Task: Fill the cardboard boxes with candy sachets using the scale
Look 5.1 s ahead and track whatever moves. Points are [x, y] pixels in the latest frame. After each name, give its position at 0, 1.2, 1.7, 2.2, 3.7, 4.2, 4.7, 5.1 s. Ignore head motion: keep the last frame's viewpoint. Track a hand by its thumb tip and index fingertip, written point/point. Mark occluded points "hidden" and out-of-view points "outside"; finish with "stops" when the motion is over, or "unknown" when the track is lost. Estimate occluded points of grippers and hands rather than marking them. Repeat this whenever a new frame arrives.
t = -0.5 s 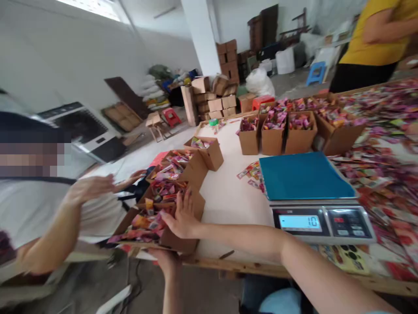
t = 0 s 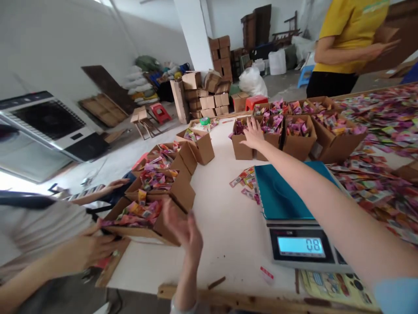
cardboard box of candy sachets: [244, 140] [312, 166] [301, 162] [301, 162] hidden [162, 181] stops
cardboard box of candy sachets: [270, 134] [270, 134] [270, 134] [270, 134] [270, 134] [269, 137] [222, 148] [301, 163]
left hand: [187, 214]/[162, 207] [258, 190]/[257, 181] [230, 207]/[226, 199] [230, 213]/[226, 204] unknown
right hand: [241, 140]/[242, 133] [327, 193]/[316, 164] [391, 169]/[395, 155] [373, 207]/[379, 199] unknown

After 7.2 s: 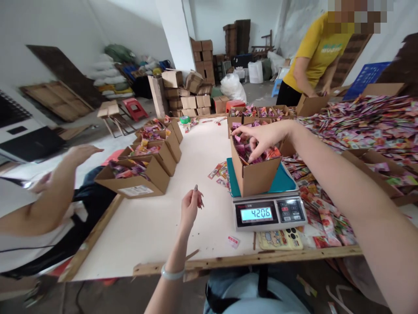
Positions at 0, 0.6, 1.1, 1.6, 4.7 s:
cardboard box of candy sachets: [265, 131] [265, 131] [265, 131] [265, 131] [266, 156]
bunch of pink and orange candy sachets: hidden hidden [256, 124] [267, 110] hidden
left hand: [198, 187]/[201, 198] [198, 188]/[200, 199] [198, 189]/[200, 200] [202, 190]/[202, 201] [230, 181]/[231, 195]
right hand: [248, 163]/[231, 138] [238, 152]/[233, 137] [252, 114]/[257, 97] [270, 102]/[279, 83] [280, 165]/[274, 159]

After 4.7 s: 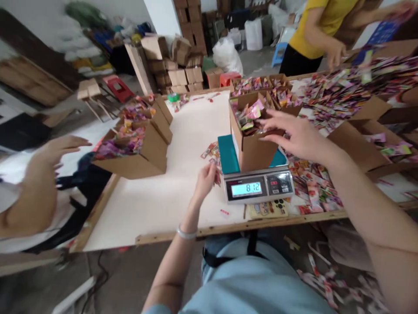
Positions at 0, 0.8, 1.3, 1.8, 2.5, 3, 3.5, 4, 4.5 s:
bunch of red and pink candy sachets: hidden hidden hidden [318, 155] [246, 106] [256, 113] stops
red and white candy sachet: hidden hidden hidden hidden hidden hidden [312, 187] [356, 113] [275, 110]
left hand: [217, 160]/[218, 173] [190, 181]/[195, 183] [191, 182]/[191, 181] [187, 182]/[189, 181] [187, 183]/[188, 182] [188, 184]/[187, 181] [189, 183]/[189, 180] [187, 183]/[188, 180] [187, 186]/[186, 182]
right hand: [264, 139]/[259, 134] [292, 129]/[290, 118] [299, 184]/[310, 171] [322, 158]/[320, 164] [250, 117]/[251, 89] [328, 124]/[337, 118] [309, 176]/[309, 179] [389, 111]/[381, 100] [279, 166]/[277, 153]

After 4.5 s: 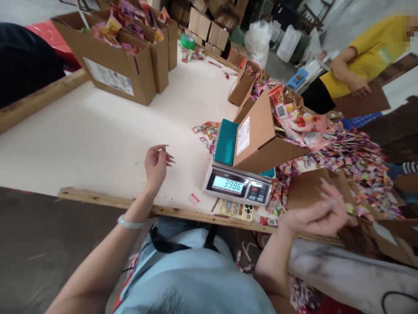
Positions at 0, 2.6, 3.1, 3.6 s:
cardboard box of candy sachets: [312, 192] [339, 207] [263, 125] [263, 128]
right hand: [285, 180]/[283, 166] [325, 232]/[323, 233] [299, 136]/[308, 124] [275, 188]/[292, 192]

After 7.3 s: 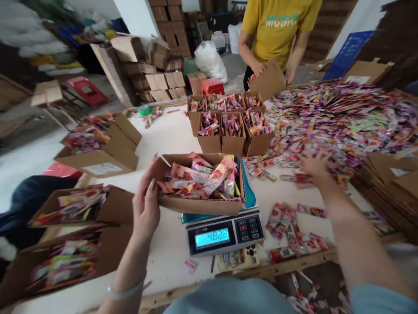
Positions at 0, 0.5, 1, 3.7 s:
cardboard box of candy sachets: [199, 183] [210, 194] stops
left hand: [154, 185]/[158, 165] [99, 216]/[124, 175] [95, 236]/[120, 193] [179, 191]/[156, 170]
right hand: [293, 163]/[295, 158] [289, 201]/[294, 176] [286, 220]/[311, 206] [249, 142]/[259, 131]

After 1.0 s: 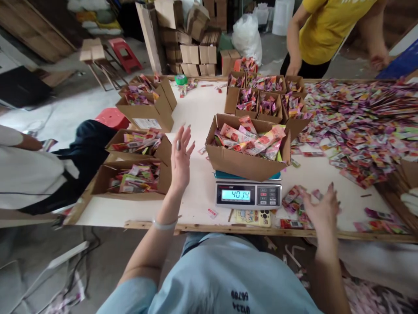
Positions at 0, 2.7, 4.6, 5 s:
cardboard box of candy sachets: [295, 114] [300, 110] [250, 137] [250, 137]
left hand: [175, 146]/[184, 126] [227, 137]/[210, 117] unknown
right hand: [301, 190]/[327, 186] [281, 120]/[293, 112] [294, 179]/[310, 164] [284, 188]/[293, 182]

